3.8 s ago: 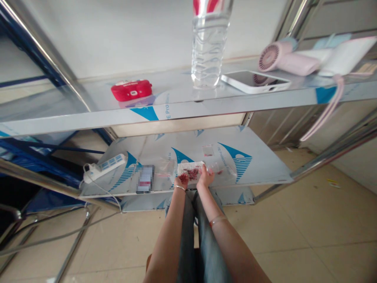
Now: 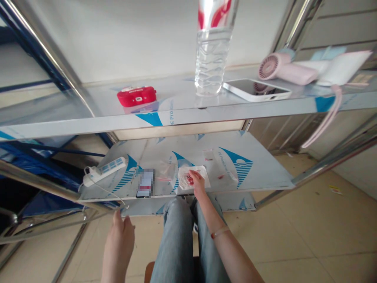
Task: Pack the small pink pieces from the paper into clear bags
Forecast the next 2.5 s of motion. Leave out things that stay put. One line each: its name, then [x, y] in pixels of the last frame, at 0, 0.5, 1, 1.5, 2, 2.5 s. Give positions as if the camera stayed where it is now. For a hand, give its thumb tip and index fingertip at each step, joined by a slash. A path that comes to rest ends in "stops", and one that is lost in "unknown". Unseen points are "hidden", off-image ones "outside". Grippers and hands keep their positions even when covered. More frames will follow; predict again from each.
right hand: [188, 170]/[189, 172] [191, 172]/[192, 176] [192, 173]/[194, 176] [186, 178]/[187, 178] [184, 180]/[186, 182] [190, 173]/[192, 177]

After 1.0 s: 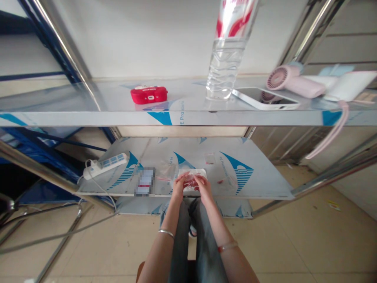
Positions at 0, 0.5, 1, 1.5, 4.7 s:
right hand: [192, 174]/[194, 178] [186, 179]/[187, 179] [183, 181]/[185, 183] [190, 175]/[192, 179] [188, 174]/[190, 179]

